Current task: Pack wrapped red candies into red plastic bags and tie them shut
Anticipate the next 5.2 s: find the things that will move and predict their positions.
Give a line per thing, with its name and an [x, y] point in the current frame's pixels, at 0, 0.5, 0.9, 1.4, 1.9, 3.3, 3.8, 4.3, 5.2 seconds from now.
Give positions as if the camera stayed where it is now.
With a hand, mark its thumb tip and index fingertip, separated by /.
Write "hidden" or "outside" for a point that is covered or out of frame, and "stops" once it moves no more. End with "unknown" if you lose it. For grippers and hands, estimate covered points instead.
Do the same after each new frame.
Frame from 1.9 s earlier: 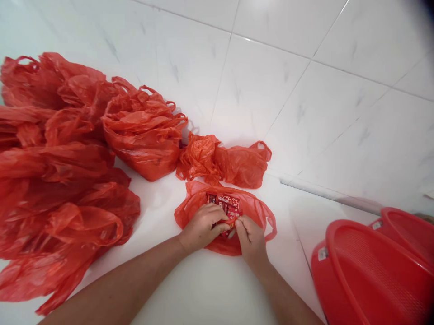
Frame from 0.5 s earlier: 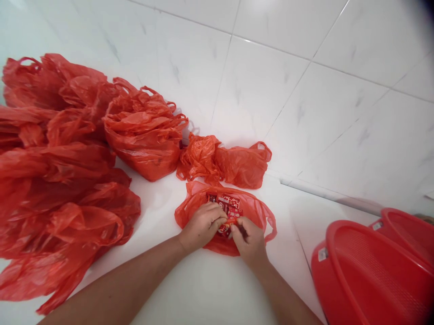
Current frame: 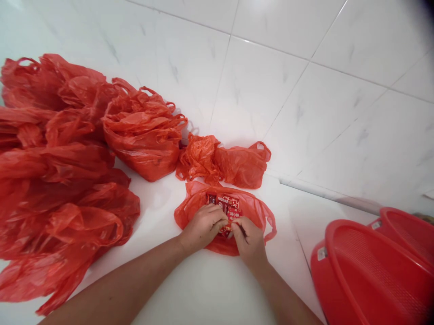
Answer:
small red-orange wrapped candy: [229, 223] [223, 211] hidden hidden hidden hidden hidden hidden hidden
red candy packet with white logo: [224, 231] [224, 231] [223, 227] [229, 224] [228, 223] [224, 225] [227, 225] [231, 229] [228, 225]
left hand: [226, 218]/[225, 227] [215, 207]/[219, 212] [207, 208]/[214, 209] [215, 208]/[214, 209] [224, 223]/[229, 214] [219, 212]/[214, 220] [230, 229]/[227, 222] [230, 228]/[223, 231] [227, 231]/[232, 205]
right hand: [235, 225]/[232, 231] [232, 223]/[230, 218] [225, 228]/[227, 227] [233, 225]/[234, 227] [232, 226]/[232, 222] [228, 228]/[229, 227] [227, 229]/[229, 231] [228, 233]/[228, 230] [232, 225]/[232, 226]

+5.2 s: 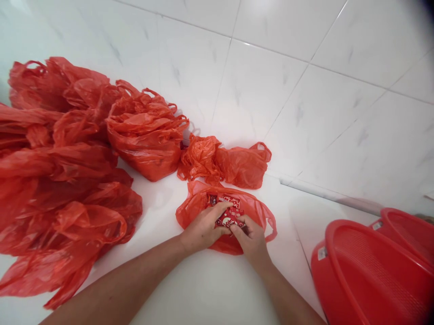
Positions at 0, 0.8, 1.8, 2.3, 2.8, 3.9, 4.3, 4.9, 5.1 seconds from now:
red candy packet with white logo: [229, 223] [223, 227] [224, 232] [224, 233] [220, 235] stops
dark red candy with white lettering: hidden [224, 210] [224, 211] [225, 211] [228, 214] [232, 214] [225, 215] stops
left hand: [227, 230]/[233, 205] [215, 207]/[221, 204] [227, 225]/[229, 209] [229, 226]/[230, 211] [225, 223]/[232, 210] [219, 210]/[222, 205] [220, 211]/[222, 204] [225, 217]/[224, 219] [224, 216]/[226, 213]
right hand: [233, 224]/[233, 225] [237, 221]/[234, 220] [241, 221]/[240, 213] [244, 221]/[238, 211] [236, 221]/[229, 219] [237, 221]/[240, 227] [236, 219]/[232, 213] [239, 221]/[236, 212] [244, 219]/[238, 211]

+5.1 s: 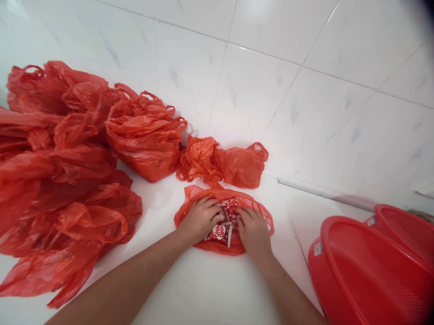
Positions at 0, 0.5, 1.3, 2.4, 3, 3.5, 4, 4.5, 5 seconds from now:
red plastic bag: [224, 220] [223, 221] [230, 220] [230, 223] [239, 212] [228, 223] [232, 226] [231, 228] [230, 231]
left hand: [223, 214]/[225, 212] [212, 207]/[219, 198] [195, 195]/[194, 191] [219, 215]/[216, 190] [221, 192]/[225, 193] [234, 206]/[233, 204] [231, 201]/[235, 193] [225, 194]/[231, 192] [231, 199]/[238, 199]
right hand: [242, 217]/[237, 210] [257, 214]/[253, 213] [273, 230]/[271, 236] [259, 213]/[248, 194] [268, 192]/[261, 213] [237, 206]/[230, 191] [237, 201]/[231, 202] [249, 204]/[240, 203] [239, 210]/[237, 202]

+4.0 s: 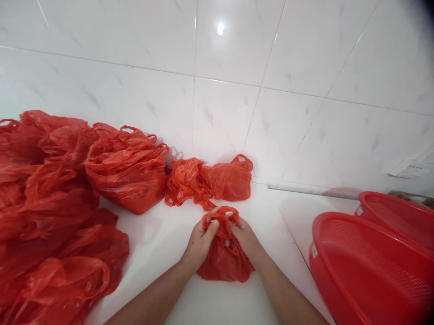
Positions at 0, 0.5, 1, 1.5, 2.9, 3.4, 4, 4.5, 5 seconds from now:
red plastic bag: [224, 248] [225, 250] [225, 253] [229, 252] hidden outside [21, 195] stops
left hand: [219, 222]/[223, 212] [214, 215]/[221, 211] [220, 218]/[228, 217] [217, 223]/[225, 216] unknown
right hand: [227, 219]/[222, 221] [238, 221]/[230, 221] [232, 227]/[228, 219] [237, 220]/[232, 215] unknown

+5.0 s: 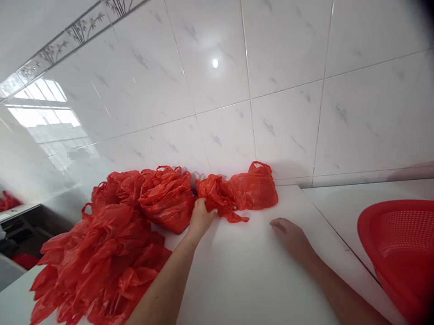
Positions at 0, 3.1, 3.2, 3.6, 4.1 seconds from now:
red plastic bag: [216, 199] [276, 233] [258, 222] [249, 222] [246, 230]
left hand: [215, 210]/[208, 200] [249, 230]/[250, 227] [237, 227]/[236, 222] [237, 234]/[233, 234] [221, 224]/[217, 229]

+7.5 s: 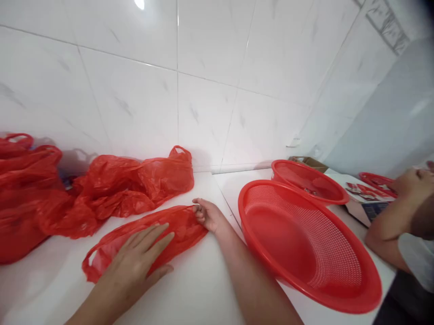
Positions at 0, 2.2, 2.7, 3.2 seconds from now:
red plastic bag: [149, 239] [142, 248] stops
empty red plastic basket: [305, 242] [303, 243] [297, 236] hidden
left hand: [165, 264]/[169, 238] [275, 323]/[290, 305] [279, 288]/[296, 278] [228, 303]/[253, 285]

